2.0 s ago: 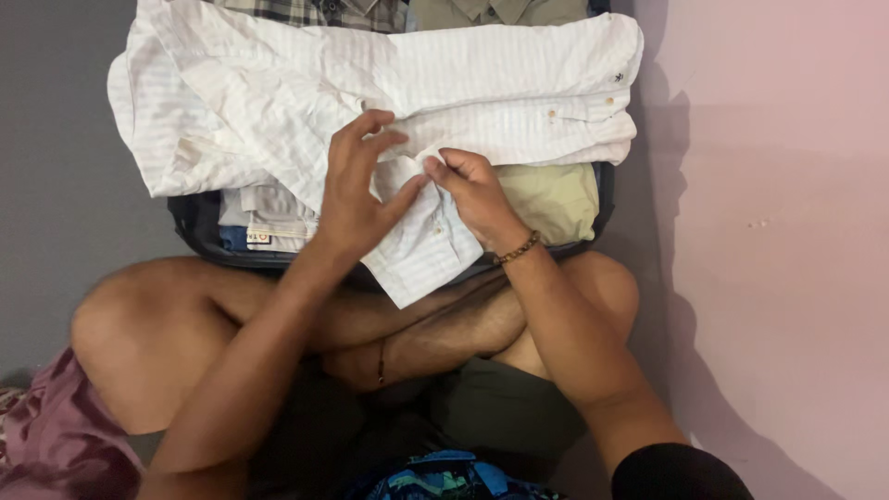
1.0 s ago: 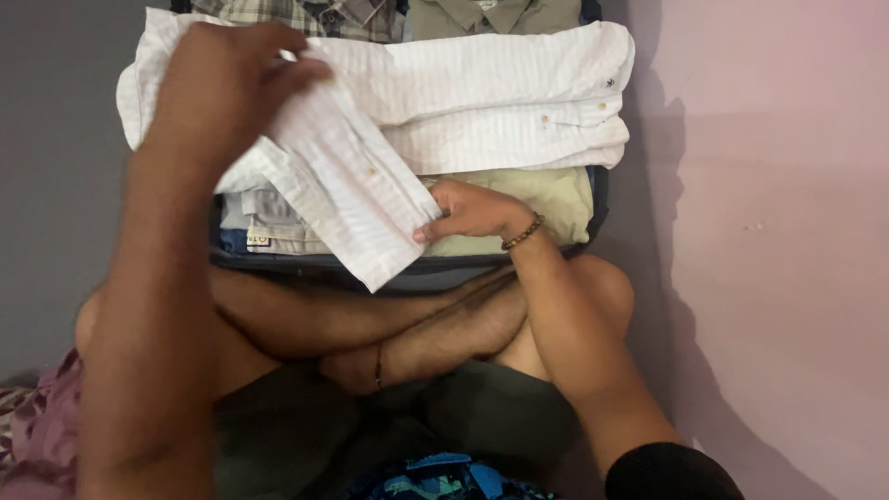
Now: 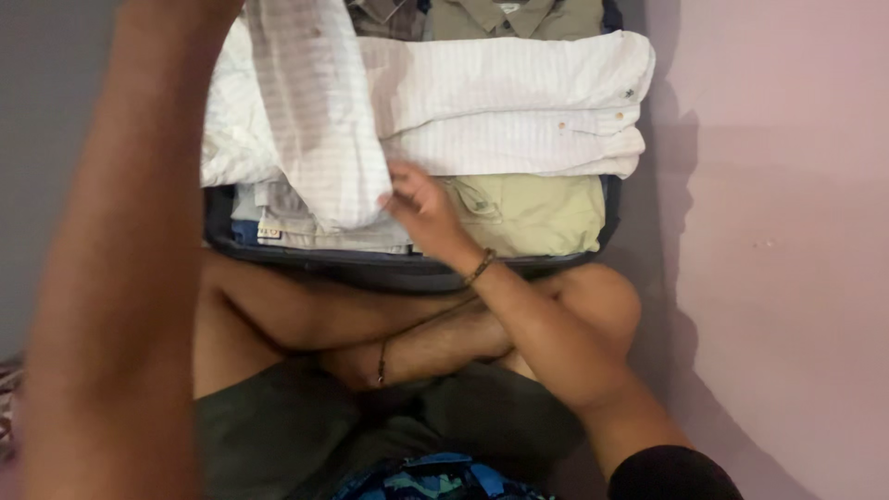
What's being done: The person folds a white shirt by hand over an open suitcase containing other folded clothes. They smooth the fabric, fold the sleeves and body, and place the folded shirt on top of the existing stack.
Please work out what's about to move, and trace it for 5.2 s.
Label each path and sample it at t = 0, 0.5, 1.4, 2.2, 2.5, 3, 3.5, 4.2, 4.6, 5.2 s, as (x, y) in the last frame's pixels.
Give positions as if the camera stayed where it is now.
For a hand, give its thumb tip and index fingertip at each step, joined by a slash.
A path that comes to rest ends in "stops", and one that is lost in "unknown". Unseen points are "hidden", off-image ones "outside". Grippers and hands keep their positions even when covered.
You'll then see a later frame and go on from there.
white striped shirt: (396, 111) (373, 119) (356, 88) (379, 100) (367, 97) (388, 109) (385, 100) (390, 106) (394, 108) (400, 111)
left hand: (249, 32)/outside (310, 210)/(284, 185) (295, 63)/outside (250, 121)/(221, 59) (234, 118)/(224, 68) (271, 87)/(283, 61) (366, 151)/(375, 133) (392, 177)/(402, 170) (408, 184)/(411, 168) (430, 190)/(426, 173)
right hand: (379, 196)/(379, 163) (378, 196)/(373, 162) (353, 18)/(343, 12) (370, 124)/(376, 122) (400, 150)/(405, 116) (602, 169)/(602, 167) (581, 176)/(593, 147) (620, 137)/(629, 129) (610, 119)/(623, 100) (446, 201)/(439, 183)

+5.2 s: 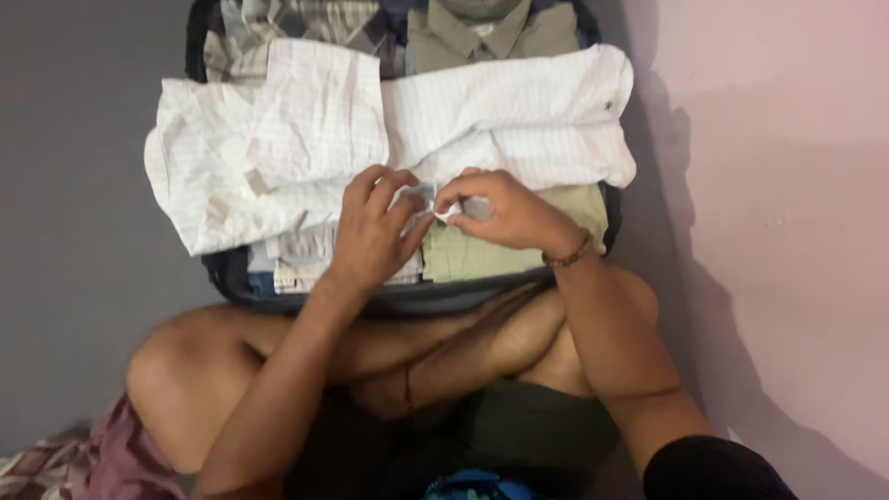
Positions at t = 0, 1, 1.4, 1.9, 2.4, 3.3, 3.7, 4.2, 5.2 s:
left hand: (430, 217)/(422, 202) (432, 225)/(428, 215) (437, 226)/(430, 218) (440, 237)/(435, 227) (466, 251)/(460, 240) (462, 240)/(459, 227) (453, 229)/(450, 215) (451, 233)/(450, 212) (417, 200)/(416, 194)
right hand: (448, 226)/(437, 210) (444, 222)/(440, 210) (440, 213)/(437, 215) (445, 224)/(441, 225) (437, 209)/(432, 200) (486, 226)/(485, 224) (467, 236)/(461, 220) (448, 223)/(448, 214) (426, 208)/(433, 197)

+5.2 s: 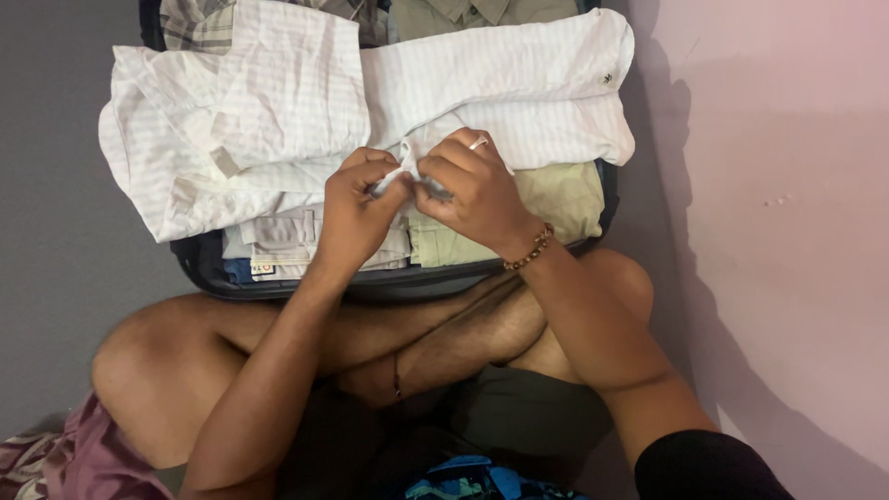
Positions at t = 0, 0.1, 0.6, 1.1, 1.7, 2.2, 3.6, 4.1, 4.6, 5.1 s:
left hand: (408, 178)/(406, 172) (412, 180)/(410, 168) (401, 174)/(404, 175) (407, 186)/(415, 191) (405, 181)/(405, 179) (397, 172)/(408, 180) (402, 182)/(409, 196) (431, 217)/(425, 192) (405, 211)/(418, 190) (400, 202)/(422, 181)
right hand: (418, 187)/(424, 175) (419, 182)/(425, 172) (412, 187)/(419, 170) (418, 202)/(422, 188) (418, 192)/(423, 183) (415, 182)/(417, 174) (412, 198)/(417, 195) (434, 214)/(421, 166) (462, 222)/(462, 199) (454, 212)/(472, 161)

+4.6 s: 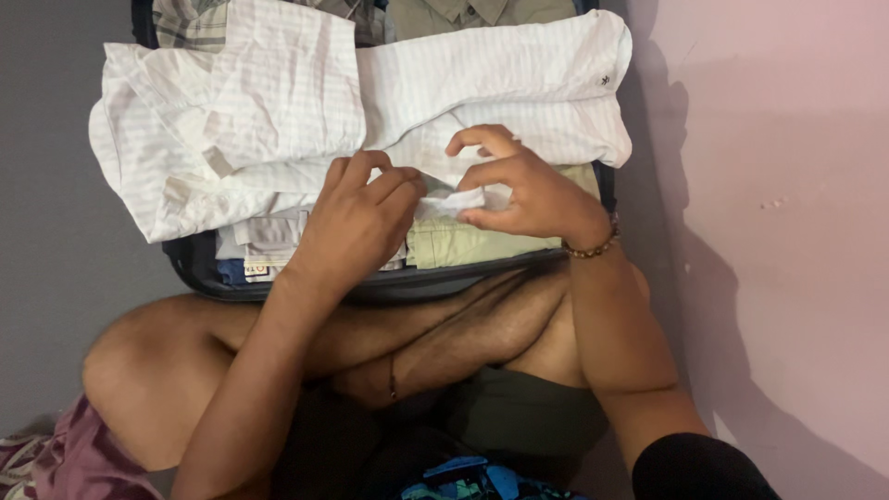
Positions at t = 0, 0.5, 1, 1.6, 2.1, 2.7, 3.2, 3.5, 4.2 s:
left hand: (406, 209)/(419, 188) (402, 200)/(424, 179) (336, 210)/(320, 169) (316, 161)/(303, 118) (336, 141)/(329, 90) (318, 144)/(309, 126) (327, 169)/(318, 128) (325, 164)/(312, 124) (296, 161)/(276, 143)
right hand: (463, 220)/(464, 197) (455, 210)/(475, 159) (705, 71)/(703, 57) (630, 110)/(640, 92) (588, 80)/(615, 38) (653, 74)/(648, 69) (642, 59)/(651, 54) (662, 49)/(670, 36) (414, 127)/(416, 106)

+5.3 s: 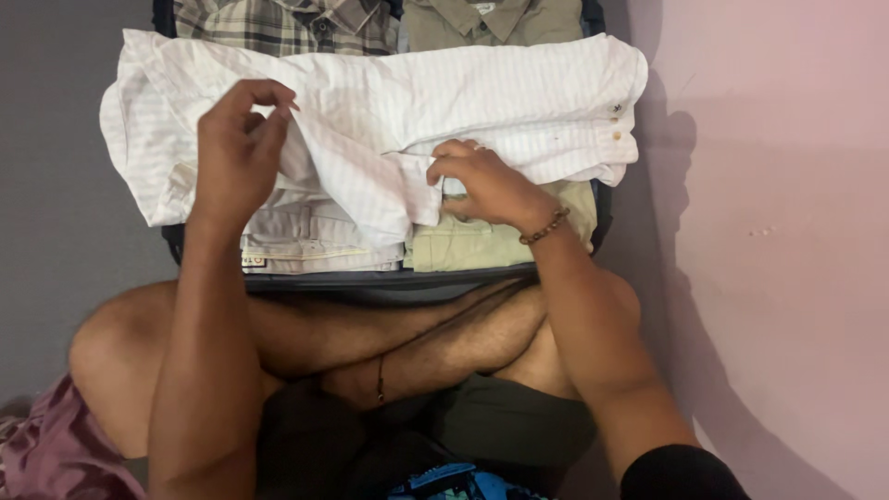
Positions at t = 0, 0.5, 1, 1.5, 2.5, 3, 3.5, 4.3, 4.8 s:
white striped shirt: (371, 128) (380, 130) (400, 123) (396, 125) (402, 124) (399, 127) (410, 131) (401, 114) (384, 107)
left hand: (285, 113)/(290, 102) (305, 114)/(279, 79) (263, 100)/(251, 118) (293, 73)/(251, 45) (256, 109)/(244, 73) (279, 139)/(287, 101) (209, 117)/(187, 72) (134, 17)/(122, 17) (353, 88)/(305, 38)
right hand: (447, 210)/(437, 183) (637, 56)/(612, 54) (642, 74)/(661, 54) (658, 89)/(683, 72) (660, 90)/(682, 76) (627, 93)/(631, 116) (635, 96)/(649, 113) (637, 102)/(650, 119) (650, 98)/(655, 120)

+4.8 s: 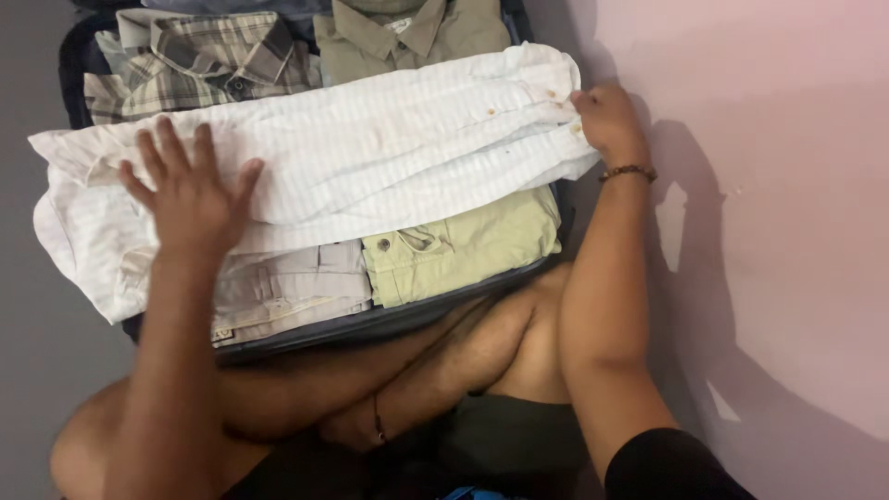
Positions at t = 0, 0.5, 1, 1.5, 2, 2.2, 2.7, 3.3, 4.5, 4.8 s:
white striped shirt: (308, 164) (292, 168) (289, 174) (296, 178) (294, 172) (292, 169) (288, 156) (295, 165) (317, 173) (326, 174)
left hand: (265, 158)/(209, 118) (356, 116)/(420, 105) (447, 170)/(392, 116) (423, 185)/(430, 171) (434, 204)/(422, 198) (426, 144)/(417, 154) (414, 86)/(388, 51) (434, 138)/(419, 87) (428, 164)/(396, 137) (449, 153)/(440, 137)
right hand: (576, 92)/(588, 112) (465, 107)/(468, 89) (528, 181)/(531, 143) (518, 88)/(517, 79) (478, 141)/(487, 82) (464, 196)/(463, 93) (487, 212)/(489, 154) (486, 215)/(504, 166) (587, 157)/(613, 141) (542, 119)/(557, 94)

